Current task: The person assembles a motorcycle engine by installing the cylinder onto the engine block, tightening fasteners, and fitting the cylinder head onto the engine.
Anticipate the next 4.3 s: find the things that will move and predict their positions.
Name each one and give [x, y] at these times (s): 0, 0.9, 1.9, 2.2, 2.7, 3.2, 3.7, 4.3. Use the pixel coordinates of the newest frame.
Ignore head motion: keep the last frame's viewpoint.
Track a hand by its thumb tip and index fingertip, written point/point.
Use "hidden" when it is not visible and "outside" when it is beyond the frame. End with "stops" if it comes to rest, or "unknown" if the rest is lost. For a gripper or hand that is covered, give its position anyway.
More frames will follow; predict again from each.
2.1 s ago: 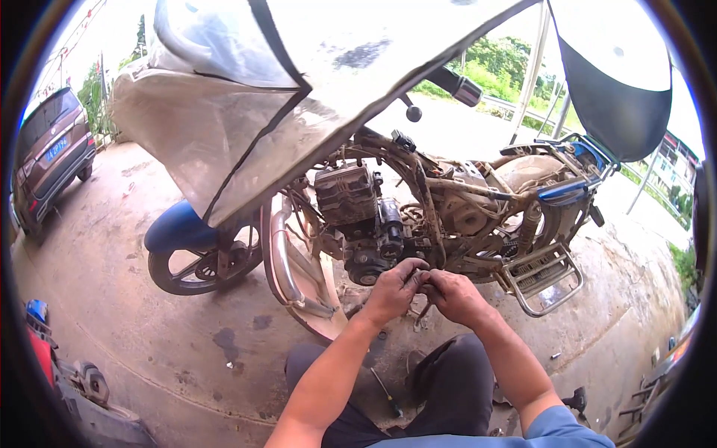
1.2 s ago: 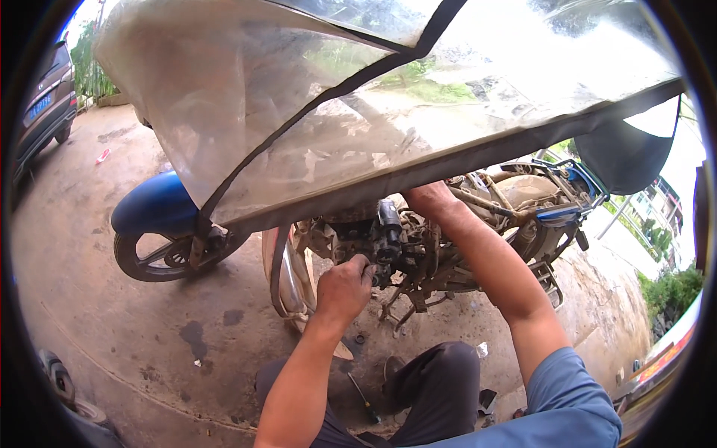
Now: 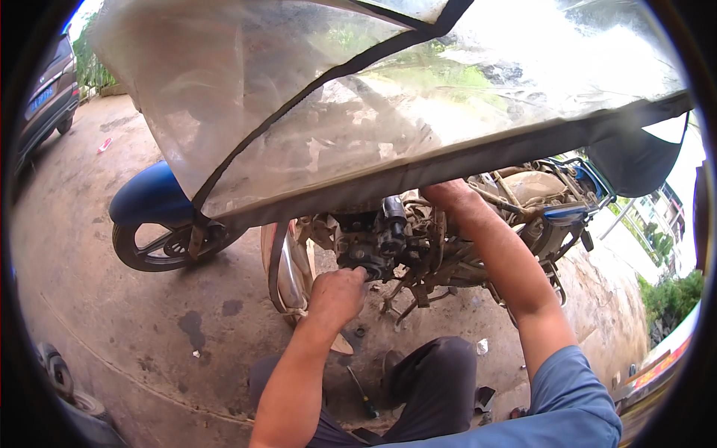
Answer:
metal ring wrench: hidden [373, 195] [399, 173] [400, 173] [392, 177] [388, 176] [395, 177] [394, 176]
left hand: [367, 285]/[355, 283] [354, 259]/[351, 255] [366, 183]/[374, 174] [369, 182]/[374, 173] [353, 183]/[366, 176] [352, 174]/[363, 165] [358, 181]/[368, 172] [359, 172]/[371, 168]
right hand: [420, 174]/[397, 159] [368, 194]/[375, 186] [417, 167]/[413, 173] [420, 169]/[414, 173] [432, 177]/[413, 183] [423, 178]/[401, 187] [428, 174]/[417, 182] [426, 173]/[410, 189]

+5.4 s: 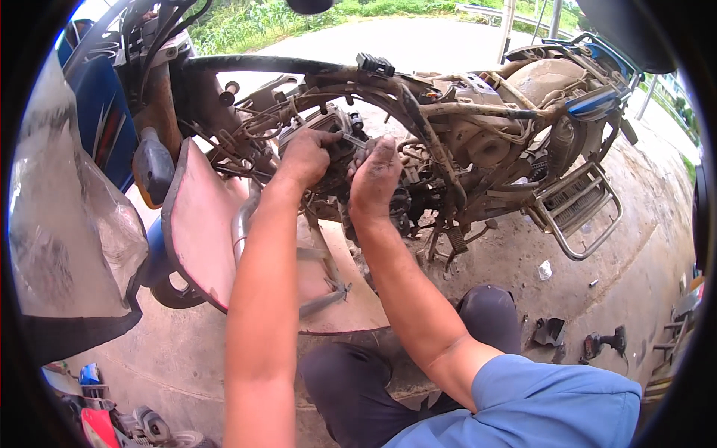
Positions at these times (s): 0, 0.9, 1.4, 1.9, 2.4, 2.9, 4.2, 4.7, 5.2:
metal ring wrench: [354, 141] [352, 123] [354, 126] [352, 131] [352, 134] [344, 140] [268, 204] [279, 187] [274, 205]
left hand: [323, 156]/[343, 137] [314, 157]/[330, 143] [315, 156]/[327, 134] [310, 160]/[328, 140] [314, 162]/[334, 141] [308, 161]/[324, 138] [262, 184]/[273, 176] [266, 188]/[277, 177] [272, 179]/[282, 171]
right hand: [393, 136]/[368, 152] [384, 88]/[369, 108] [398, 97]/[369, 115] [390, 96]/[375, 123] [389, 111]/[379, 130] [374, 124]/[367, 151] [261, 219]/[271, 208] [282, 201]/[279, 209] [273, 201]/[272, 212]

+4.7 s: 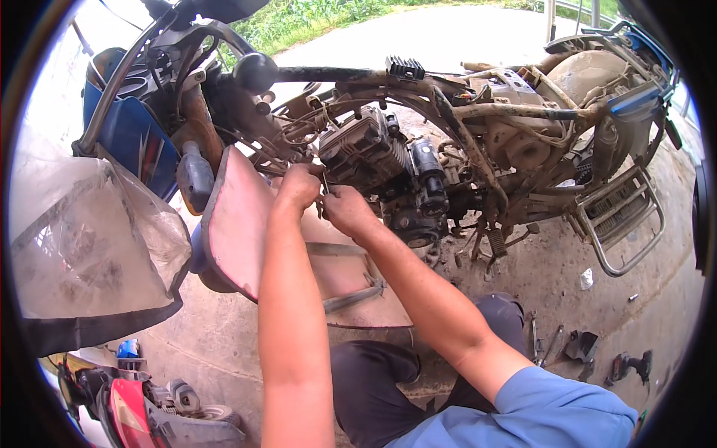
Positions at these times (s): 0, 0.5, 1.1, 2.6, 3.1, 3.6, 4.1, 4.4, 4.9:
metal ring wrench: [326, 184] [321, 200] [326, 184] hidden [319, 184] [318, 183] [318, 185] [315, 186] [303, 184]
left hand: [313, 184]/[325, 173] [320, 175]/[330, 167] [313, 184]/[325, 173] [311, 183]/[324, 172] [305, 187]/[317, 175] [310, 338]/[300, 331] [292, 291]/[258, 284] [292, 299]/[260, 288] [290, 286]/[255, 282]
right hand: [327, 198]/[326, 204] [319, 197]/[319, 207] [329, 193]/[330, 205] [322, 196]/[324, 186] [314, 234]/[322, 228] [285, 241]/[267, 218] [277, 237]/[272, 223] [266, 227]/[269, 220] [311, 221]/[311, 202]

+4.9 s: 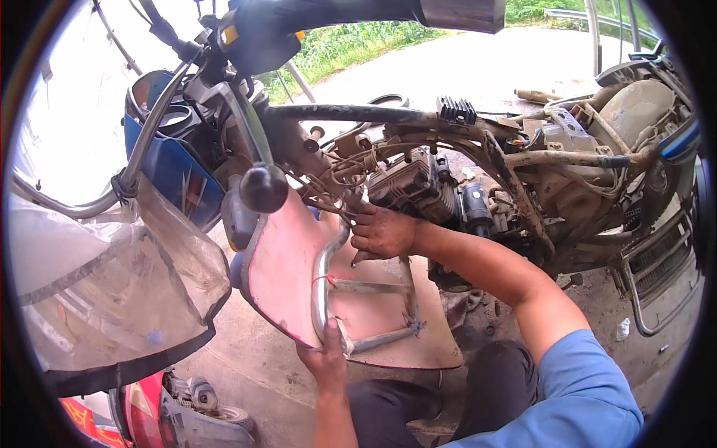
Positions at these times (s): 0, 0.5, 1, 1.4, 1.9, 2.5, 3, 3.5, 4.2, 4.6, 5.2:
metal ring wrench: [352, 220] [366, 224] [373, 219] [364, 220] [356, 219] [370, 218] [369, 218] [365, 222] [352, 217] [453, 246] hidden
left hand: [327, 321]/[294, 311] [334, 318]/[307, 306] [337, 320]/[304, 306] [338, 321]/[304, 306] [335, 324]/[291, 309] [325, 324]/[297, 309] [325, 325]/[302, 311] [327, 327]/[303, 310] [332, 325]/[290, 308] [335, 311]/[303, 293] [337, 298]/[311, 279]
right hand: [357, 257]/[358, 239] [379, 261]/[365, 251] [397, 241]/[386, 229] [373, 245]/[364, 230] [374, 248]/[366, 233] [330, 272]/[317, 255] [318, 263]/[314, 257] [312, 260]/[317, 256] [356, 269]/[351, 256] [371, 255]/[355, 244] unknown

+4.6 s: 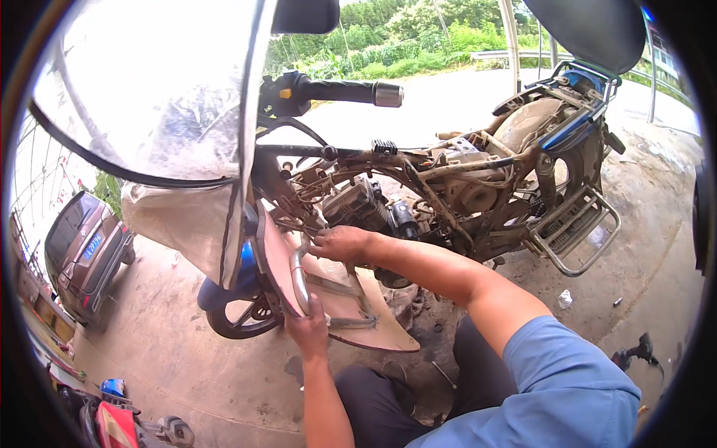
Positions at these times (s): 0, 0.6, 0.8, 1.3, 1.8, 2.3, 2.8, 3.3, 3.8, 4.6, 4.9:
metal ring wrench: [394, 221] [632, 191] [693, 241] [587, 286] [616, 300] hidden hidden [674, 176] [647, 121] [521, 88] [482, 86]
left hand: [312, 295]/[284, 286] [311, 287]/[287, 277] [304, 283]/[284, 277] [452, 305]/[439, 293] [511, 324]/[500, 320] [643, 219]/[637, 217] [626, 204]/[622, 208] [637, 152]/[632, 157] [621, 167]/[621, 178] [548, 123]/[552, 130] [568, 128]/[571, 135]
right hand: [332, 257]/[318, 249] [633, 228]/[636, 208] [686, 267]/[688, 242] [587, 289]/[581, 288] [617, 300]/[615, 302] unknown

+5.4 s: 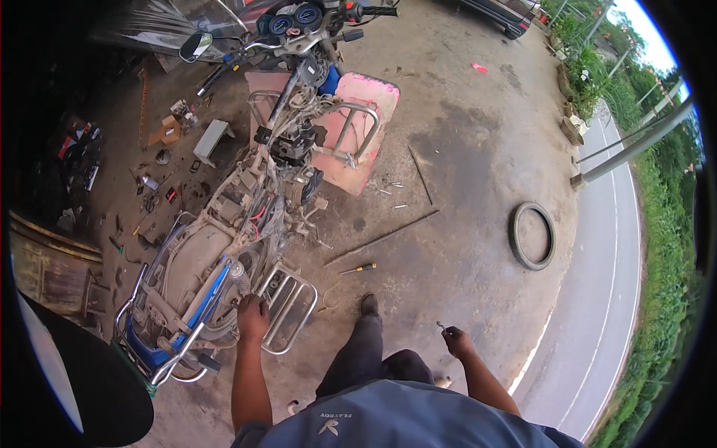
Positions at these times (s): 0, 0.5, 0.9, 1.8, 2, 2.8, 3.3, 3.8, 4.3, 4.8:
metal ring wrench: [444, 328] [420, 211] [355, 155] [299, 130] stops
left hand: [264, 306]/[259, 308] [217, 283]/[210, 282] [195, 289]/[188, 293] [217, 254]/[215, 262] [217, 251]/[214, 260] [218, 252]/[214, 261] [219, 250]/[213, 260] stops
right hand: [445, 335]/[447, 335] [424, 214]/[426, 214] [361, 157]/[358, 154] [310, 136]/[301, 133] [298, 149]/[295, 145] [313, 135]/[298, 129] [305, 144]/[299, 139] [308, 136]/[302, 131] [308, 136]/[296, 131] [304, 136]/[305, 129]

